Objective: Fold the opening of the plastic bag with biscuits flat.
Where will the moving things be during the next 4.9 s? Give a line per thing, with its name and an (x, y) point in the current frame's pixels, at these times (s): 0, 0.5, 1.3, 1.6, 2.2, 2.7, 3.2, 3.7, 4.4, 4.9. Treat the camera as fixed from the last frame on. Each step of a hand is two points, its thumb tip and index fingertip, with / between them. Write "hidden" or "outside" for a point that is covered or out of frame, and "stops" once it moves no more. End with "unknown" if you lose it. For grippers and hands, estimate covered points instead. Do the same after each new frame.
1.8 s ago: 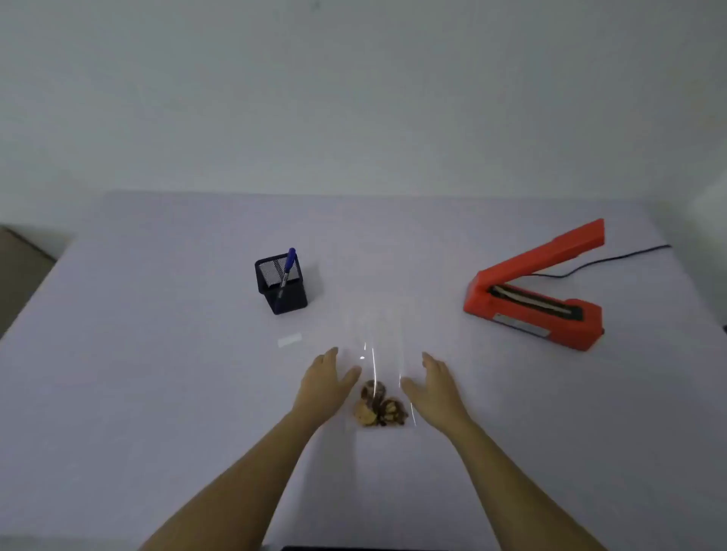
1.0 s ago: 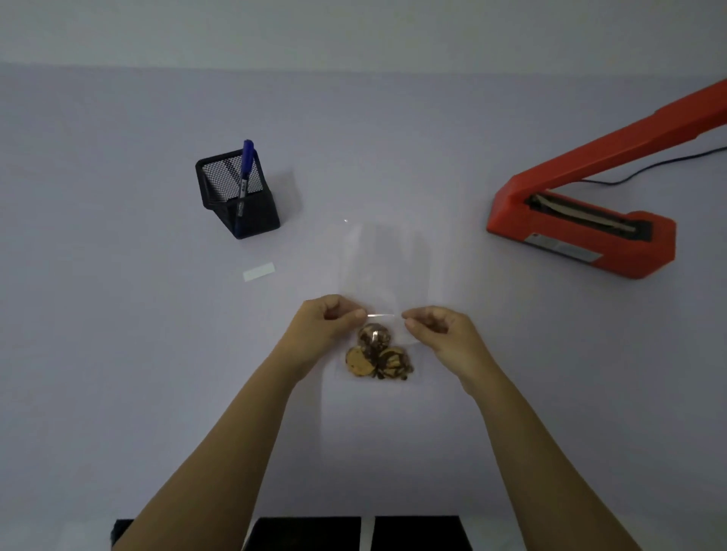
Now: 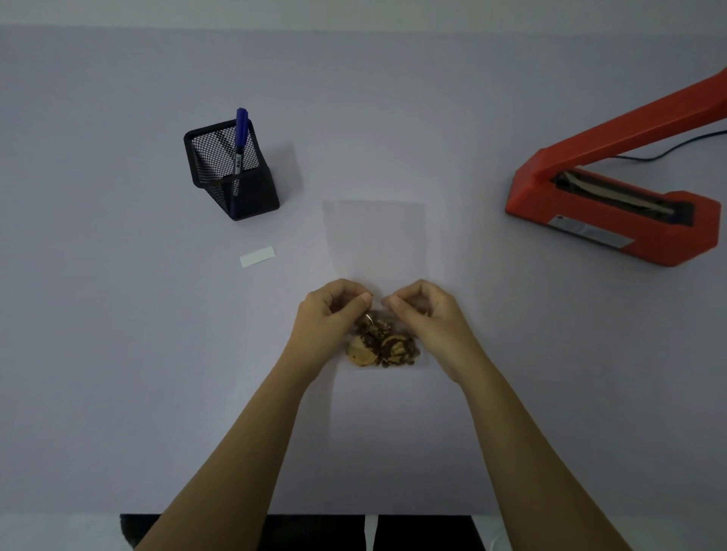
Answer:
clear plastic bag with biscuits: (379, 298) (385, 293) (384, 296) (382, 298) (384, 299) (384, 303) (387, 315) (385, 303) (387, 309) (385, 310)
left hand: (366, 297)/(371, 300) (360, 293)/(367, 294) (369, 305)/(370, 296) (368, 304)/(370, 305) (371, 303)/(374, 306) (375, 309)/(381, 308) (370, 319)/(373, 313) (360, 305)/(356, 288) (359, 299)/(364, 295) (378, 296)/(354, 291)
right hand: (388, 300)/(391, 303) (394, 295)/(397, 294) (393, 303)/(396, 301) (393, 304)/(396, 303) (391, 318)/(394, 289) (388, 313)/(392, 300) (400, 324)/(399, 315) (405, 310)/(403, 299) (408, 305)/(406, 295) (393, 298)/(411, 294)

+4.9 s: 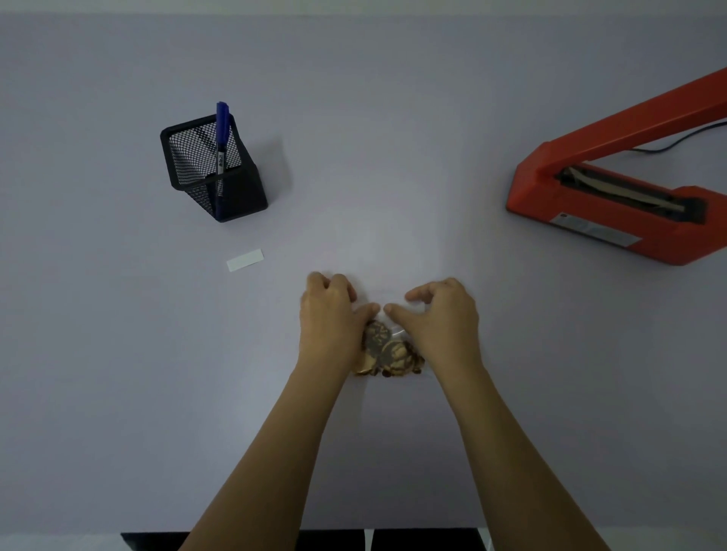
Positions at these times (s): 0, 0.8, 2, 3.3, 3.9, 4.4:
left hand: (373, 299)/(348, 293) (353, 307)/(344, 311) (363, 307)/(373, 248) (367, 306)/(359, 225) (354, 307)/(362, 291) (365, 307)/(361, 226)
right hand: (389, 300)/(408, 295) (392, 301)/(398, 304) (387, 303)/(390, 250) (385, 305)/(397, 227) (385, 301)/(375, 273) (388, 297)/(385, 229)

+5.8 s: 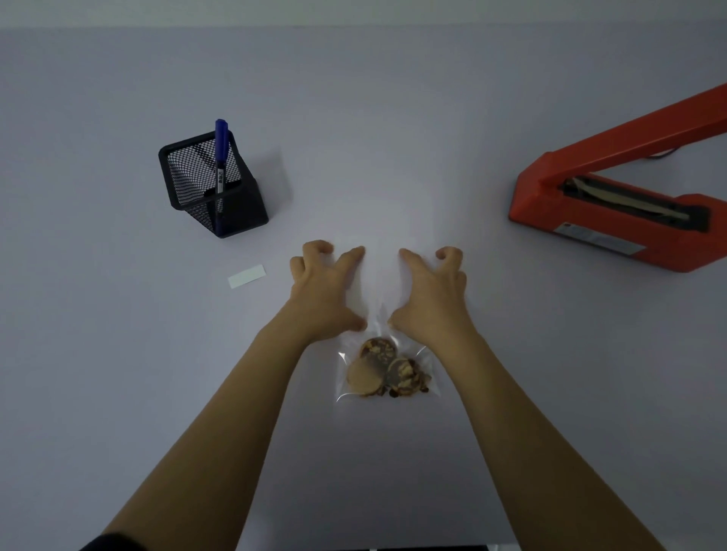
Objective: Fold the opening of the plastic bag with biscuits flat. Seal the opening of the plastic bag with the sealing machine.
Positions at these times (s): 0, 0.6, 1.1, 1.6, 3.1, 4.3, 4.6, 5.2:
clear plastic bag with biscuits: (381, 326) (381, 323) (411, 317) (558, 304) (619, 278) (614, 285) stops
red heat sealing machine: (625, 191) (625, 191) (625, 191) (625, 191) (721, 165) (625, 201) (616, 203) (616, 205)
left hand: (367, 320)/(360, 245) (371, 320)/(370, 256) (390, 284)/(399, 255) (534, 271)/(528, 256) (591, 221)/(590, 246) (590, 215)/(589, 239) (590, 213)/(581, 239) (586, 217)/(578, 241)
right hand: (398, 312)/(404, 248) (392, 295)/(397, 251) (442, 286)/(444, 257) (605, 287)/(605, 258) outside outside outside/(717, 159) outside/(710, 165)

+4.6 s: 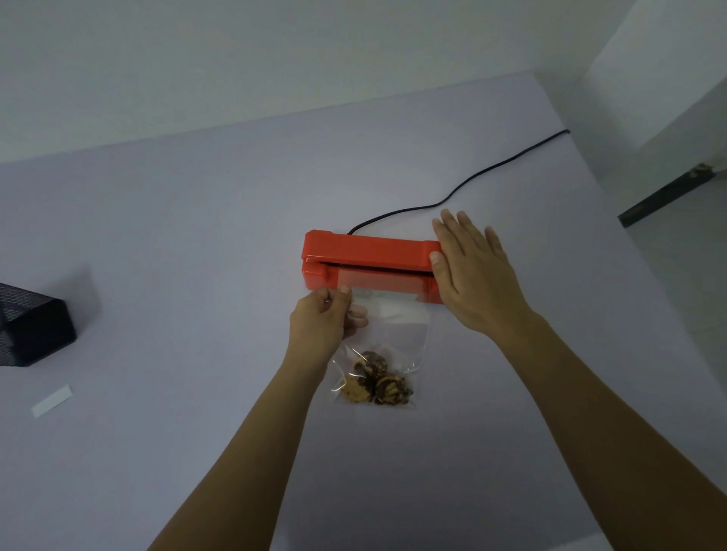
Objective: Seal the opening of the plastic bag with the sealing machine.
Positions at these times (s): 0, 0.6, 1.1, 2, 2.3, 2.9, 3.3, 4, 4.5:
clear plastic bag with biscuits: (381, 339) (383, 337) (386, 336) (384, 336) (384, 335) (381, 337) (382, 340) (384, 323) (385, 319)
left hand: (345, 282)/(354, 303) (346, 285)/(353, 305) (347, 285)/(357, 304) (349, 279)/(355, 303) (348, 279)/(353, 306) (344, 281)/(348, 305) (343, 283)/(352, 301) (348, 279)/(347, 264) (351, 277)/(359, 266)
right hand: (438, 253)/(440, 217) (435, 252)/(441, 221) (438, 252)/(441, 220) (438, 252)/(442, 219) (440, 252)/(443, 219) (434, 254)/(437, 218) (435, 243)/(456, 176) (426, 286)/(419, 318) (415, 278)/(413, 301)

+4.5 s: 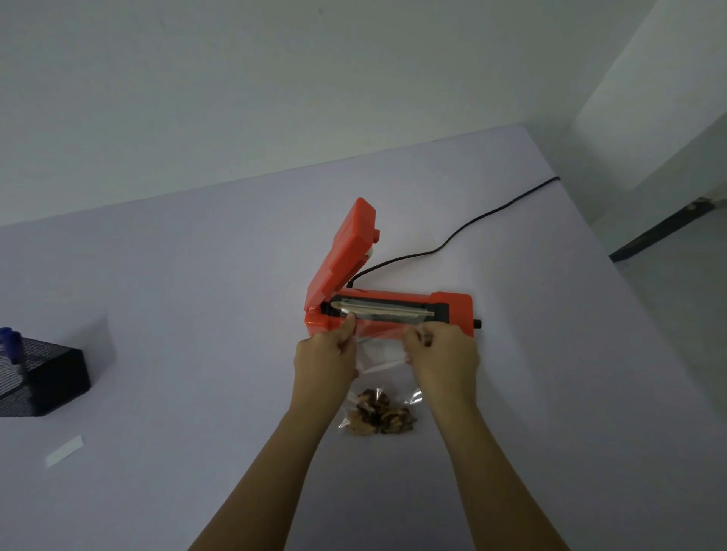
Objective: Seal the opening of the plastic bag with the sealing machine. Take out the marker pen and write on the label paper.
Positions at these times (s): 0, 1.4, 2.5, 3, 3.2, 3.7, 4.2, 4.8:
clear plastic bag with biscuits: (382, 373) (362, 361) (306, 420) (205, 463) (201, 452) (8, 492) stops
blue marker pen: (16, 358) (16, 358) (16, 358) (16, 358) (16, 358) (16, 358) (12, 360) outside
left hand: (350, 328)/(358, 316) (339, 338)/(343, 314) (258, 415)/(257, 386) (167, 423)/(175, 410) (170, 410)/(180, 405) outside outside outside
right hand: (411, 328)/(410, 351) (372, 318)/(371, 312) (346, 382)/(337, 385) (245, 388)/(242, 396) (247, 383)/(255, 372) (178, 352)/(174, 342) outside/(6, 320) outside

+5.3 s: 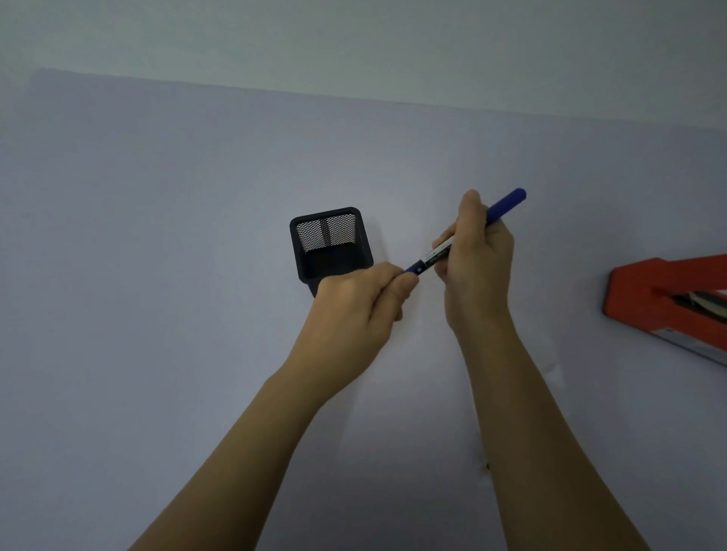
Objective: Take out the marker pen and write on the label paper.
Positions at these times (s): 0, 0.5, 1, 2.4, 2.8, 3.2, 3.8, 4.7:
blue marker pen: (454, 241) (482, 246) (431, 342) (420, 349) (421, 352) (428, 357) (437, 354) (435, 345)
small blue marker cap: (327, 300) (305, 354) (247, 343) stops
white label paper: (340, 343) (340, 343) (340, 343) (342, 354) (352, 357) (355, 357) (356, 354) (352, 360)
left hand: (410, 271)/(406, 299) (297, 354)/(312, 334) (260, 342)/(231, 321) (341, 363)/(327, 349) (351, 365)/(336, 353) (349, 372)/(337, 363) (345, 395)/(340, 359) (351, 370)/(338, 371)
right hand: (471, 192)/(454, 228) (472, 210)/(477, 244) (393, 317)/(396, 332) (370, 325)/(366, 339) (371, 327)/(367, 343) (378, 330)/(373, 348) (388, 326)/(382, 343) (387, 318)/(380, 333)

